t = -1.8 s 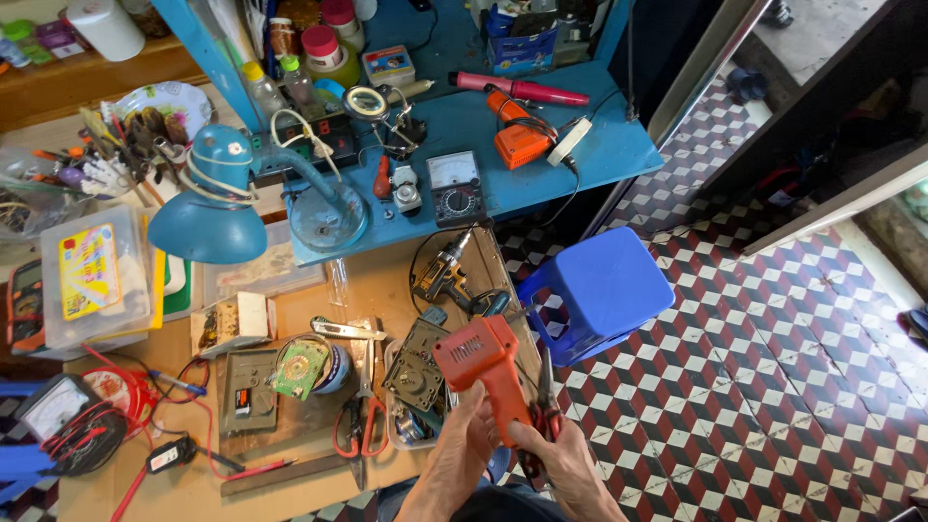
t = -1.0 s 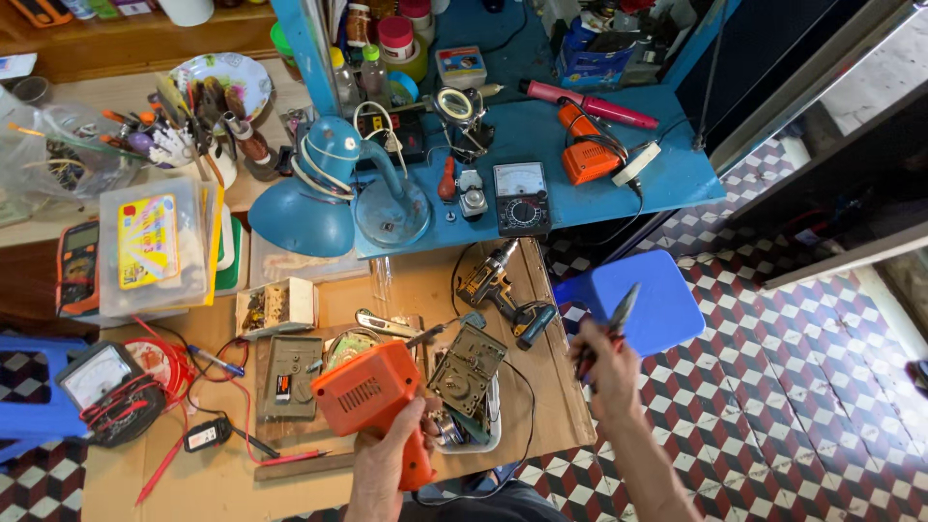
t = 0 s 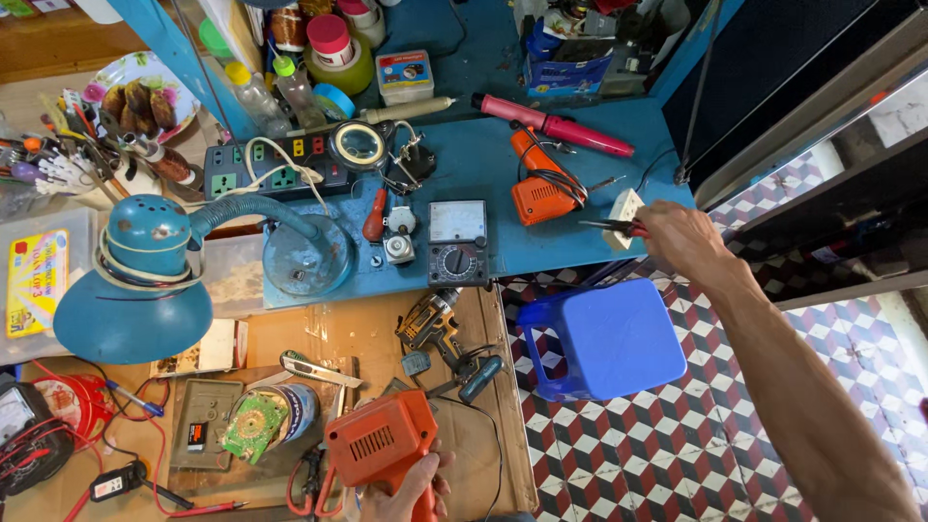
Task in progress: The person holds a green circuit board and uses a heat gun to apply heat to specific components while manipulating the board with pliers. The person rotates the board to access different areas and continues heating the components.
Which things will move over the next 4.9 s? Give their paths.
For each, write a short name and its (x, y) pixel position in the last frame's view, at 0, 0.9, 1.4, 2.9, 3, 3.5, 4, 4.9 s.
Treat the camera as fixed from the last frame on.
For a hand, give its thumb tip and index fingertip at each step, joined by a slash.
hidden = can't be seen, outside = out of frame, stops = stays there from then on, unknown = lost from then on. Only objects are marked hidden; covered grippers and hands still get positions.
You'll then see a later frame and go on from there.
orange soldering gun: (387, 445) outside (237, 487) (114, 472) (114, 472) (119, 476) (125, 484) (122, 466)
red-handled needle-nose pliers: (626, 228) (567, 306) (331, 447) (257, 406) (257, 406) (253, 410) (263, 409) (287, 410)
left hand: (432, 456)/(426, 440) (287, 470)/(262, 447) (246, 505)/(260, 477) (138, 472)/(188, 449) (139, 473)/(189, 448) (147, 479)/(190, 454) (163, 492)/(183, 479) (136, 472)/(196, 462)
right hand: (649, 236)/(641, 229) (547, 315)/(551, 335) (311, 471)/(326, 477) (232, 424)/(251, 411) (233, 423)/(251, 412) (231, 431)/(246, 430) (238, 429)/(250, 433) (267, 424)/(291, 396)

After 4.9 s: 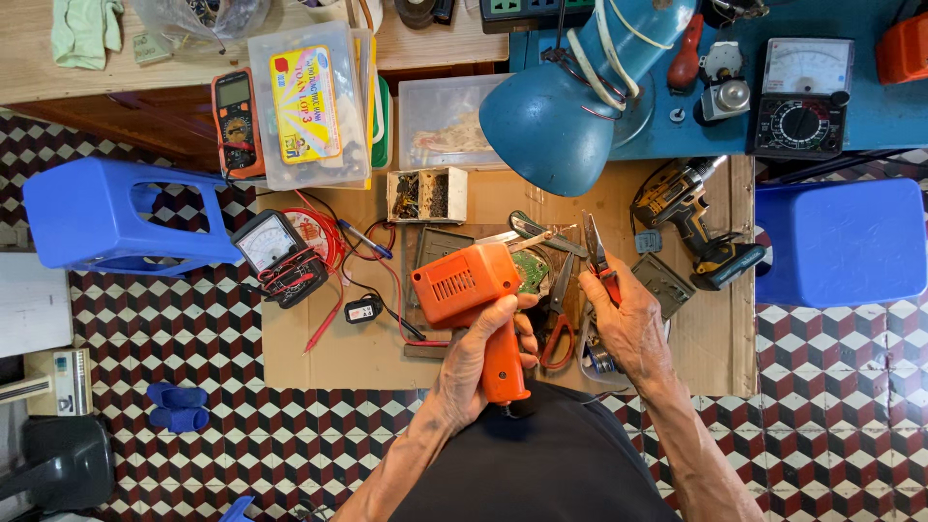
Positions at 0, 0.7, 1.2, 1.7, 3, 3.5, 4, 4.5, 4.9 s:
orange soldering gun: (474, 294) (494, 309) (497, 316) (497, 317) (469, 307) (457, 327) (474, 342) (481, 346) (481, 351)
red-handled needle-nose pliers: (602, 265) (609, 265) (608, 270) (609, 268) (595, 283) (571, 284) (584, 287) (588, 288) (596, 298)
left hand: (504, 302)/(532, 302) (503, 304)/(533, 308) (497, 312)/(528, 316) (497, 314)/(528, 321) (515, 326)/(531, 312) (495, 345)/(490, 321) (511, 347)/(497, 320) (519, 351)/(509, 311) (520, 359)/(507, 316)
right hand: (587, 276)/(597, 252) (606, 279)/(609, 237) (627, 286)/(608, 238) (631, 287)/(612, 238) (578, 294)/(581, 278) (551, 293)/(540, 293) (564, 299)/(561, 280) (571, 303)/(566, 289) (583, 312)/(578, 318)

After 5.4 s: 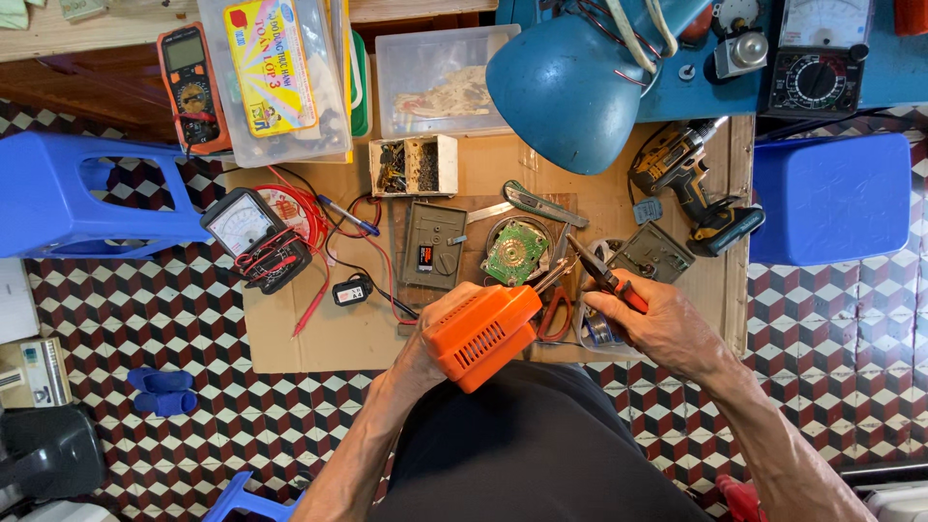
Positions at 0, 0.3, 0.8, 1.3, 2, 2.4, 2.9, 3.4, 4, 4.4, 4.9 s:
orange soldering gun: (484, 334) (472, 331) (460, 310) (463, 295) (470, 290) (477, 286) (478, 286) (473, 292) (462, 314) (497, 343) (517, 368)
red-handled needle-nose pliers: (610, 280) (610, 271) (595, 265) (593, 255) (599, 251) (607, 249) (611, 252) (605, 256) (603, 270) (619, 290) (651, 306)
left hand: (513, 349)/(509, 303) (515, 346)/(507, 302) (514, 338)/(511, 295) (509, 317)/(532, 301) (503, 302)/(538, 302) (499, 295)/(533, 303) (515, 302)/(546, 302) (522, 317)/(542, 305) (428, 349)/(468, 281) (516, 340)/(512, 289) (535, 347)/(540, 307)
right hand: (594, 300)/(594, 306) (590, 284)/(581, 266) (572, 273)/(568, 253) (569, 262)/(573, 237) (575, 256)/(586, 225) (585, 255)/(596, 218) (588, 260)/(599, 227) (582, 262)/(588, 241) (579, 286)/(573, 273) (601, 306)/(591, 306) (636, 323)/(628, 309)

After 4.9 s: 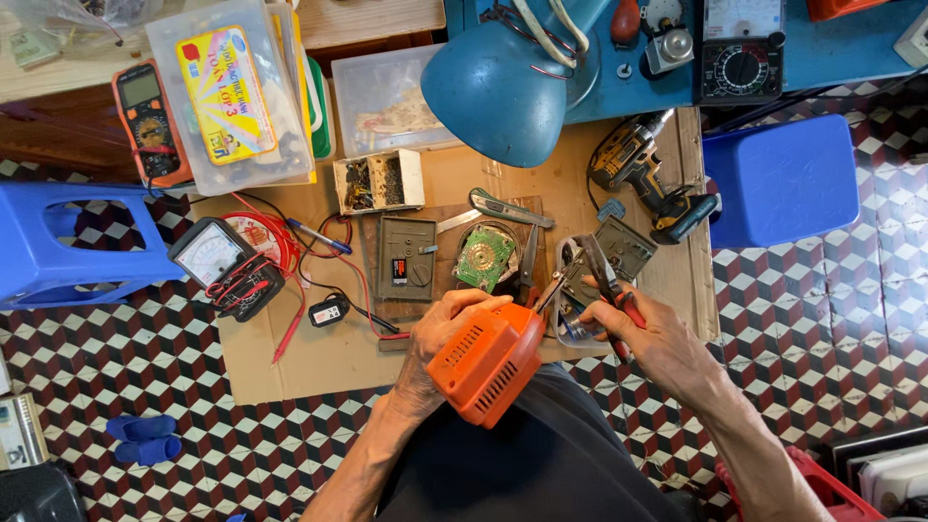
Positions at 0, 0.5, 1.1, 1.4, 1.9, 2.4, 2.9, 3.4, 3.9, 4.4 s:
orange soldering gun: (487, 361) (431, 306) (419, 278) (416, 278) (414, 276) (413, 278) (437, 305) (450, 326) (417, 301) (424, 281)
red-handled needle-nose pliers: (612, 290) (561, 260) (519, 227) (520, 226) (518, 227) (523, 231) (555, 255) (567, 260) (551, 242) (527, 222)
left hand: (503, 340)/(504, 300) (486, 326)/(487, 297) (445, 273)/(474, 268) (444, 272)/(472, 267) (449, 274)/(473, 265) (454, 284)/(472, 268) (465, 313)/(461, 277) (474, 323)/(472, 289) (467, 320)/(469, 296) (445, 274)/(476, 274)
right hand: (599, 307)/(593, 296) (542, 270)/(531, 264) (506, 238)/(512, 228) (507, 238)/(513, 236) (507, 241)/(512, 237) (508, 244)/(511, 247) (543, 267)/(543, 276) (558, 275)/(551, 281) (534, 253)/(527, 247) (514, 234)/(516, 201)

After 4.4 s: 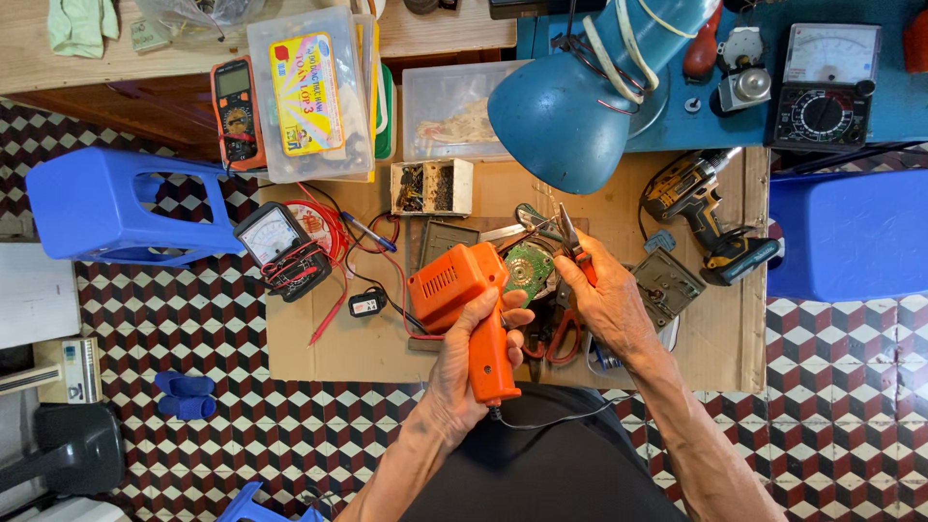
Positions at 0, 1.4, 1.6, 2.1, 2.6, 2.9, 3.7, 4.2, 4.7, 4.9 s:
orange soldering gun: (465, 297) (484, 309) (482, 308) (481, 308) (478, 302) stops
red-handled needle-nose pliers: (576, 251) (585, 266) (583, 266) (586, 266) (577, 263) (580, 264) (592, 258) (593, 259) (587, 266) (588, 273)
left hand: (487, 293)/(518, 297) (489, 289)/(521, 293) (487, 288)/(520, 292) (489, 289)/(521, 295) (504, 296)/(535, 298) (505, 298)/(536, 299) (505, 300)/(534, 299) (506, 302)/(534, 300) (515, 308)/(535, 300) (520, 313)/(528, 302)
right hand: (561, 262)/(567, 228) (574, 277)/(583, 246) (574, 278)/(582, 245) (577, 278)/(585, 246) (566, 274)/(573, 248) (568, 275)/(576, 251) (583, 272)/(594, 242) (583, 273)/(593, 243) (578, 279)/(586, 283) (577, 281)/(582, 288)

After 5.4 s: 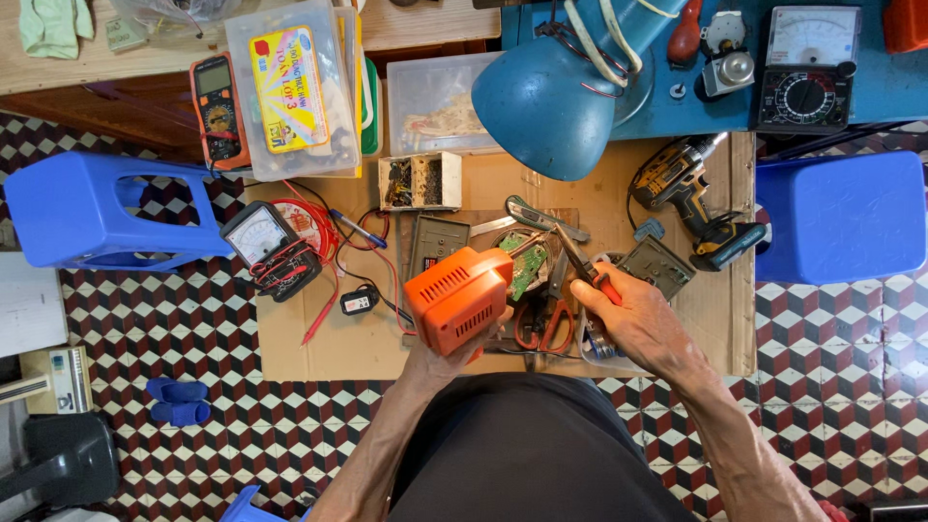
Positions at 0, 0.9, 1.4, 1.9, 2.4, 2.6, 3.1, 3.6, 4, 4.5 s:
orange soldering gun: (460, 300) (458, 322) (443, 290) (450, 288) (451, 288) (451, 287) (452, 287) (457, 290) (456, 303) (455, 319)
red-handled needle-nose pliers: (592, 276) (598, 272) (556, 245) (557, 241) (559, 245) (560, 245) (561, 245) (564, 254) (571, 266) (581, 274)
left hand: (485, 335)/(503, 318) (503, 341)/(500, 315) (478, 291)/(505, 287) (475, 284)/(507, 290) (475, 285)/(505, 290) (477, 285)/(508, 288) (482, 285)/(511, 288) (502, 300)/(513, 291) (512, 337)/(522, 313) (492, 340)/(503, 323)
right hand: (582, 282)/(593, 307) (588, 285)/(582, 292) (542, 255)/(547, 253) (544, 250)/(547, 231) (548, 257)/(553, 226) (551, 259)/(554, 228) (551, 259)/(556, 233) (547, 262)/(549, 263) (552, 277)/(552, 289) (566, 287)/(550, 269)

